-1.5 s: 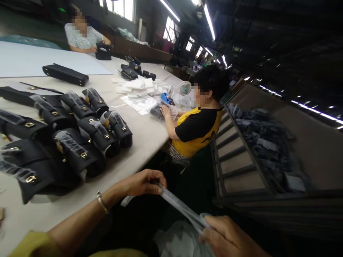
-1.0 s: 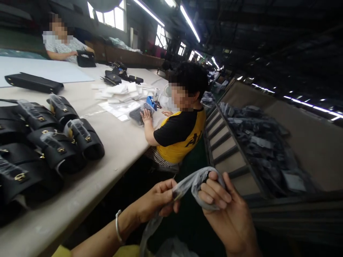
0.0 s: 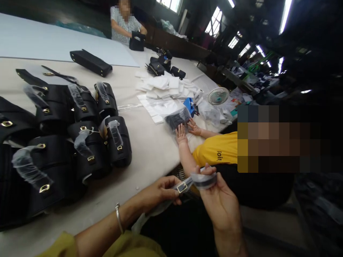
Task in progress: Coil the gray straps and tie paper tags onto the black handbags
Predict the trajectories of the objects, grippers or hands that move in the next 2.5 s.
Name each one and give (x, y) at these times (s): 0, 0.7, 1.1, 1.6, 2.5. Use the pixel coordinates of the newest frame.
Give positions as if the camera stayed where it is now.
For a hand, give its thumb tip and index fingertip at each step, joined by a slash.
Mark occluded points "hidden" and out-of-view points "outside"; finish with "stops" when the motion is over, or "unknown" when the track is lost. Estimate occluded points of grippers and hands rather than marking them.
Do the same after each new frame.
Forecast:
gray plastic-sleeved strap with gold clasps: (199, 181) (187, 164) (192, 171) (190, 173) (184, 183)
left hand: (183, 196)/(184, 191) (167, 157)/(168, 166) (170, 166)/(175, 170) (173, 164)/(172, 170) (180, 175)/(190, 167)
right hand: (214, 173)/(213, 166) (196, 163)/(201, 165) (202, 173)/(209, 175) (201, 173)/(202, 174) (190, 178)/(182, 181)

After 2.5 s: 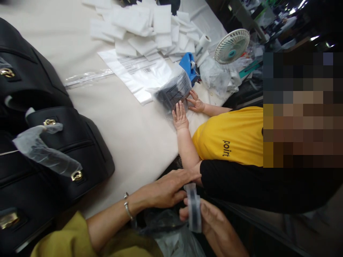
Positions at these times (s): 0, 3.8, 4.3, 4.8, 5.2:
gray plastic-sleeved strap with gold clasps: (193, 208) (232, 245) (224, 227) (222, 242) (231, 225)
left hand: (186, 194)/(200, 179) (215, 241)/(215, 229) outside/(213, 249) (203, 220)/(206, 220) outside/(217, 242)

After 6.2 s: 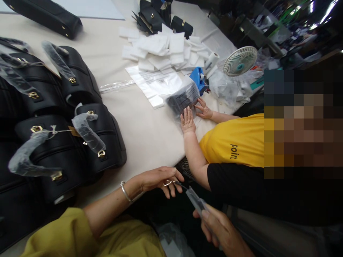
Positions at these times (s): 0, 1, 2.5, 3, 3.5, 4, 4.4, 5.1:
gray plastic-sleeved strap with gold clasps: (199, 206) (184, 194) (230, 195) (229, 196) (226, 194) (221, 200) (185, 213) outside
left hand: (176, 170)/(183, 182) (178, 175)/(181, 170) (185, 200)/(183, 166) (201, 191)/(203, 196) (202, 196)/(201, 195) (191, 215)/(190, 219) (173, 251)/(177, 229) outside
right hand: (203, 209)/(194, 220) (189, 197)/(183, 211) unknown

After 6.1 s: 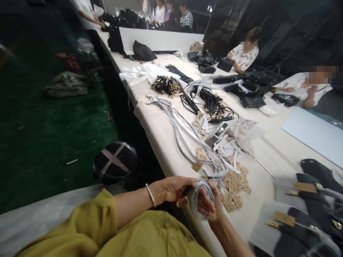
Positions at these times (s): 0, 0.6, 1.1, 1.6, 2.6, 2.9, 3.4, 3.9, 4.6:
gray plastic-sleeved strap with gold clasps: (199, 198) (179, 169) (164, 129) (171, 135) (170, 129) (170, 129) (171, 129) (172, 127) (183, 107)
left hand: (198, 180)/(198, 190) (179, 157)/(177, 170) (161, 127)/(162, 127) unknown
right hand: (206, 181)/(207, 199) (185, 160)/(173, 173) (160, 138)/(163, 137) (166, 138)/(167, 141) (167, 133)/(167, 135) (167, 135)/(168, 134) (167, 134)/(167, 132) (199, 129)/(196, 130) (202, 126)/(205, 127)

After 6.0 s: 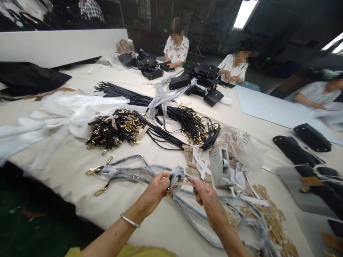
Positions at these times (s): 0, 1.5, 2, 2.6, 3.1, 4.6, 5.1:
gray plastic-sleeved strap with gold clasps: (176, 180) (184, 189) (185, 191) (184, 195) (191, 179) (193, 177) hidden
white paper strip: (184, 179) (186, 186) (186, 193) (185, 191) (186, 181) (192, 174) hidden
left hand: (171, 180)/(172, 178) (183, 196)/(180, 200) (184, 197)/(181, 196) (184, 191)/(184, 195) (187, 181)/(185, 184) (195, 176)/(192, 180) (182, 178)/(185, 177)
right hand: (193, 182)/(187, 179) (189, 191)/(186, 190) (185, 186)/(188, 188) (187, 201)/(183, 189) (235, 176)/(232, 176) (195, 176)/(198, 183) (187, 180)/(183, 179)

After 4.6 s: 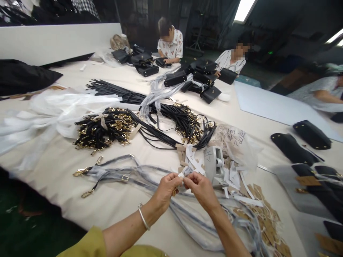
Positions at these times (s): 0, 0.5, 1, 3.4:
gray plastic-sleeved strap with gold clasps: (155, 188) (155, 188) (155, 188) (187, 211)
left hand: (183, 178)/(181, 182) (169, 180)/(173, 179) (152, 165)/(157, 163) outside
right hand: (184, 177)/(187, 184) (176, 181)/(172, 180) unknown

